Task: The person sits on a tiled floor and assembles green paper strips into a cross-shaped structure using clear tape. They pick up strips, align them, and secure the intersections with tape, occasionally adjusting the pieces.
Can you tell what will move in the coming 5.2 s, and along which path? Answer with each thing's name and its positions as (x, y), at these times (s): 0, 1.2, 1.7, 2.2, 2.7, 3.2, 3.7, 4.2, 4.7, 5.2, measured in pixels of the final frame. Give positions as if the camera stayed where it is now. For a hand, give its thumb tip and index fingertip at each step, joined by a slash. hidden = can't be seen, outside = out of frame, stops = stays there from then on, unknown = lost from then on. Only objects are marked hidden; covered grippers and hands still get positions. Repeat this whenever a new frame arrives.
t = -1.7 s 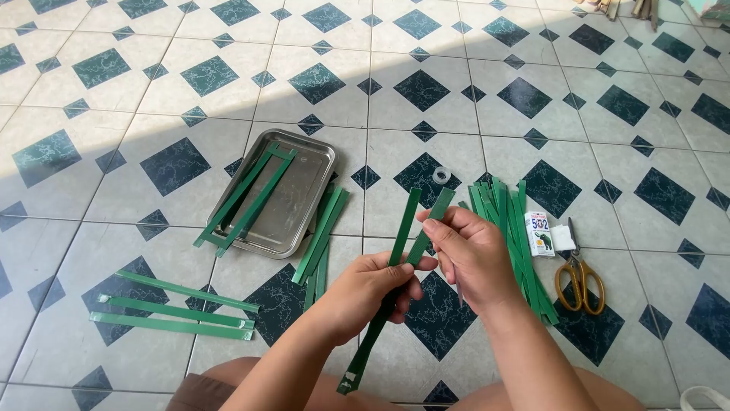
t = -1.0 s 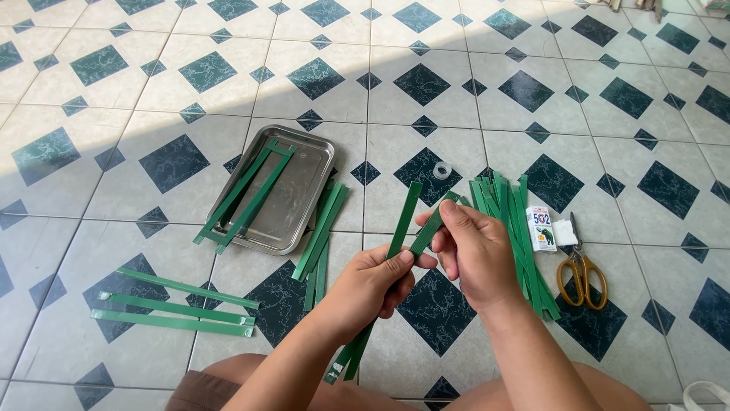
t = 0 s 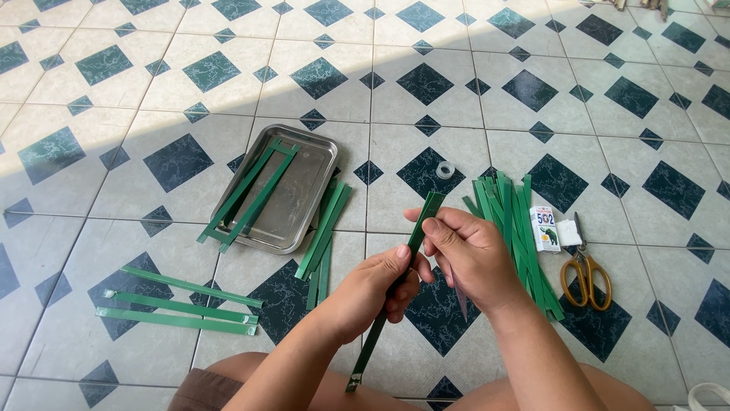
dark green strip: (395, 285) (411, 253) (429, 262) (441, 241) (440, 250) (445, 233) (423, 178) (451, 196) (405, 188) (405, 180)
green strip with taped end: (397, 289) (412, 254) (430, 262) (442, 242) (441, 251) (446, 237) (451, 219) (470, 228) (474, 220) (464, 225)
small pink transparent protractor: (461, 293) (453, 303) (483, 274) (493, 263) (524, 249) (493, 263) (491, 258) (529, 237) (550, 233) (557, 235)
left hand: (408, 243)/(426, 279) (411, 273)/(410, 278) (420, 298)/(426, 306) (409, 288)/(402, 297) (410, 295)/(416, 303) (414, 287)/(426, 287) (399, 241)/(412, 266) (415, 261)/(418, 276) (385, 264)/(385, 270) (368, 264)/(383, 262)
right hand: (427, 222)/(422, 248) (418, 232)/(410, 224) (461, 203)/(449, 203) (482, 197)/(468, 195) (509, 185)/(493, 183) (472, 201)/(461, 209) (476, 203)/(470, 221) (537, 179)/(521, 185) (552, 180)/(543, 180) (563, 183)/(548, 183)

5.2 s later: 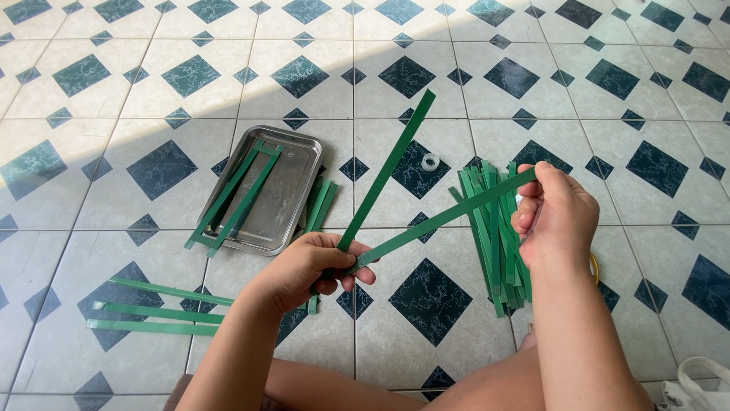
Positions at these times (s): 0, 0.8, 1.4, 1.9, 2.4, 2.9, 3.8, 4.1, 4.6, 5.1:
dark green strip: (384, 175) (331, 125) (350, 135) (361, 157) (393, 182) (359, 208) (263, 302) (263, 304) (200, 95) (314, 146)
green strip with taped end: (445, 217) (456, 205) (462, 203) (460, 197) (459, 205) (443, 214) (442, 212) (444, 211) (432, 233) (420, 275)
light green strip with taped ends: (167, 328) (167, 328) (167, 328) (167, 328) (167, 328) (167, 328) (166, 333) (168, 331) (304, 262) (362, 285)
small pink transparent protractor: (537, 221) (548, 223) (542, 222) (538, 221) (531, 224) (514, 225) (515, 222) (516, 221) (503, 228) (466, 258)
left hand: (352, 262)/(368, 259) (360, 246)/(362, 234) (366, 246)/(363, 237) (361, 235)/(370, 239) (367, 255)/(377, 256) (324, 250)/(327, 260) (202, 339)/(205, 337) (197, 337)/(204, 336) (303, 203)/(301, 204) (371, 230)/(371, 232)
right hand: (540, 170)/(526, 170) (567, 168)/(543, 165) (561, 159)/(546, 170) (543, 164)/(535, 156) (533, 165)/(520, 162) (511, 170)/(502, 173) (510, 173)/(500, 173) (511, 172)/(501, 171) (490, 172)/(475, 181) (426, 200)/(416, 215)

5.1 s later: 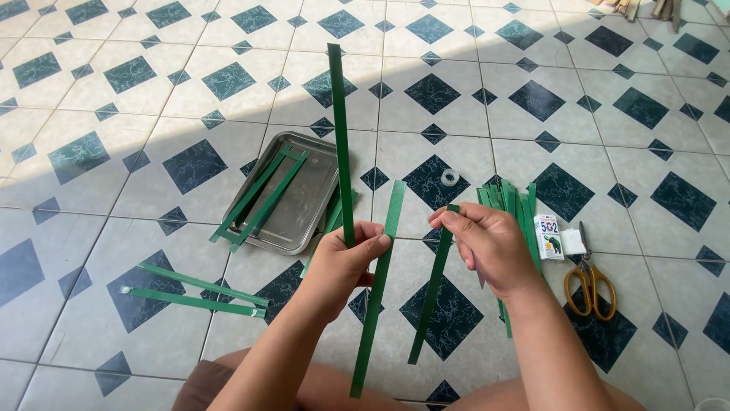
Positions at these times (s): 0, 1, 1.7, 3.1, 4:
dark green strip: (342, 154) (266, 178) (417, 179) (396, 267) hidden
green strip with taped end: (433, 284) (444, 300) (430, 220) (410, 264) (409, 268)
light green strip with taped ends: (378, 288) (349, 247) (409, 262) (410, 267) (408, 270)
small pink transparent protractor: (480, 272) hidden (456, 285) (458, 307) (458, 310)
left hand: (389, 238)/(389, 239) (309, 198)/(317, 192) (411, 261)/(408, 252) (392, 298)/(392, 293) (393, 297)/(389, 296)
right hand: (445, 213)/(433, 227) (445, 218)/(431, 230) (429, 224)/(420, 237) (415, 246)/(408, 246) (416, 246)/(409, 244)

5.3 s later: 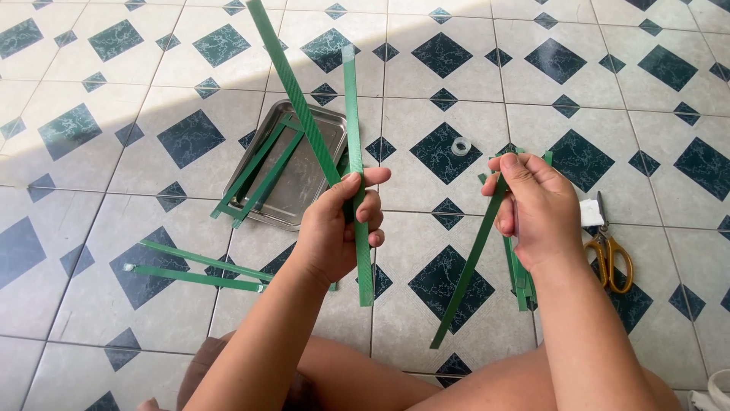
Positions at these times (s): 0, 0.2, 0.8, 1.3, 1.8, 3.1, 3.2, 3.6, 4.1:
dark green strip: (299, 103) (302, 94) (435, 149) (453, 168) (424, 147) (431, 148) (428, 142) (421, 132) (422, 132)
green strip with taped end: (472, 260) (471, 256) (463, 251) (502, 218) (521, 211) (460, 243) (458, 244) stops
light green strip with taped ends: (357, 177) (365, 179) (440, 229) (447, 246) (483, 212) (414, 253) (408, 253) (410, 252) (405, 257)
small pink transparent protractor: (516, 218) (510, 227) (493, 258) (526, 230) hidden (499, 244) (493, 250) (496, 259) (496, 260)
left hand: (357, 177)/(385, 171) (366, 177)/(396, 172) (438, 240)/(457, 253) (443, 256)/(459, 275) (406, 254)/(418, 271) (425, 257)/(421, 269) (424, 252)/(425, 261) (428, 234)/(435, 252) (420, 226)/(428, 260)
right hand: (513, 154)/(496, 164) (493, 165)/(480, 178) (459, 189)/(497, 217) (517, 158)/(516, 170) (586, 144)/(597, 162) (481, 170)/(481, 188) (472, 177)/(472, 195) (469, 185)/(465, 202) (468, 188)/(457, 182)

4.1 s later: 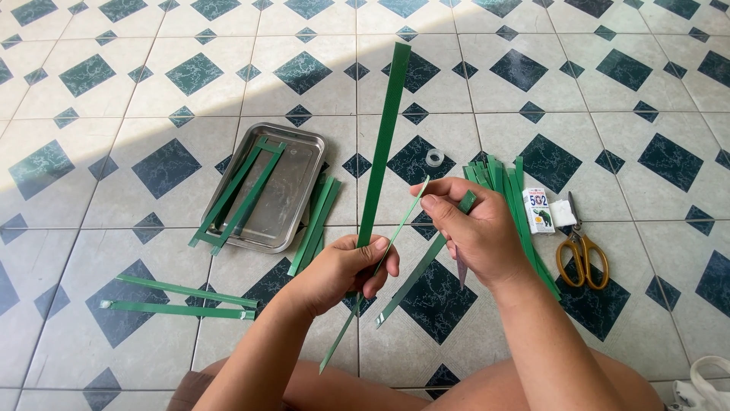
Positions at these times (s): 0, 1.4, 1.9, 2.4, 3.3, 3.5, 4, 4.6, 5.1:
dark green strip: (382, 148) (379, 144) (379, 146) (388, 151) (389, 151) (389, 151) (408, 153) (437, 169) (455, 182)
left hand: (388, 240)/(399, 272) (387, 232)/(395, 262) (384, 232)/(400, 264) (387, 235)/(405, 272) (389, 233)/(415, 271) (389, 233)/(415, 271) (395, 236)/(414, 267) (417, 251)/(421, 245) (413, 256)/(422, 254)
right hand: (428, 200)/(419, 195) (435, 195)/(421, 190) (432, 195)/(420, 189) (436, 191)/(429, 183) (438, 189)/(433, 186) (440, 188)/(432, 186) (438, 192)/(424, 187) stops

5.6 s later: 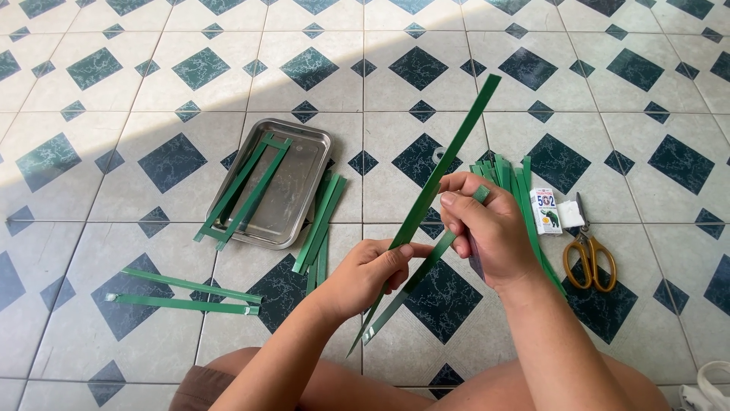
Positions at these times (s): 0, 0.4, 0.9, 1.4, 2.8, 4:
dark green strip: (441, 166) (428, 158) (435, 162) (415, 151) (395, 164) (407, 172)
green strip with taped end: (427, 265) (425, 266) (425, 266) (427, 259) (472, 227) (469, 224)
light green strip with taped ends: (392, 274) (393, 267) (395, 266) (399, 264) (457, 221) (459, 201)
small pink transparent protractor: (476, 260) (475, 262) (474, 264) (477, 258) (540, 219) (551, 220)
left hand: (413, 244)/(428, 264) (404, 237)/(426, 263) (411, 241)/(419, 273) (416, 247)/(427, 243) (364, 286)/(374, 286) (373, 264)/(378, 265)
right hand: (449, 195)/(433, 188) (443, 198)/(427, 189) (441, 199)/(426, 188) (452, 189)/(433, 186) (542, 162)/(523, 160) (555, 162)/(517, 157)

